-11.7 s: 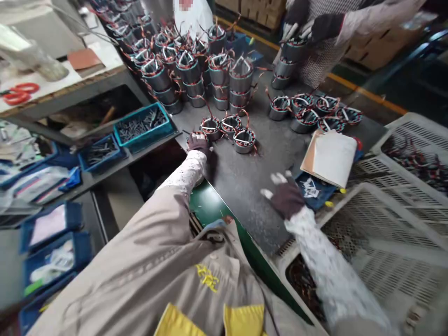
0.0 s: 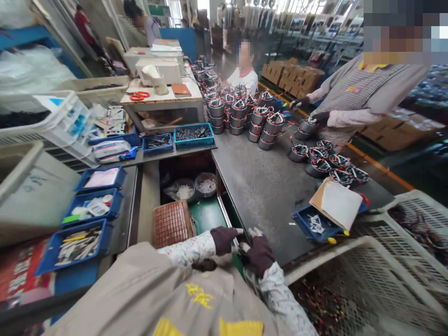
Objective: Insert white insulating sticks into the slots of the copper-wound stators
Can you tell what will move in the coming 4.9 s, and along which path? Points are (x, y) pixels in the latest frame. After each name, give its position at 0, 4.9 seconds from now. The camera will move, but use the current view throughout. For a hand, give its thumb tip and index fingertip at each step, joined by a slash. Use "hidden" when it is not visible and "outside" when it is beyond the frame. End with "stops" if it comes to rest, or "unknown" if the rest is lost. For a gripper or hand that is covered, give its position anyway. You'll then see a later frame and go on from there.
left hand: (236, 248)/(243, 229) (243, 144)/(250, 145)
right hand: (245, 242)/(249, 230) (239, 157)/(246, 160)

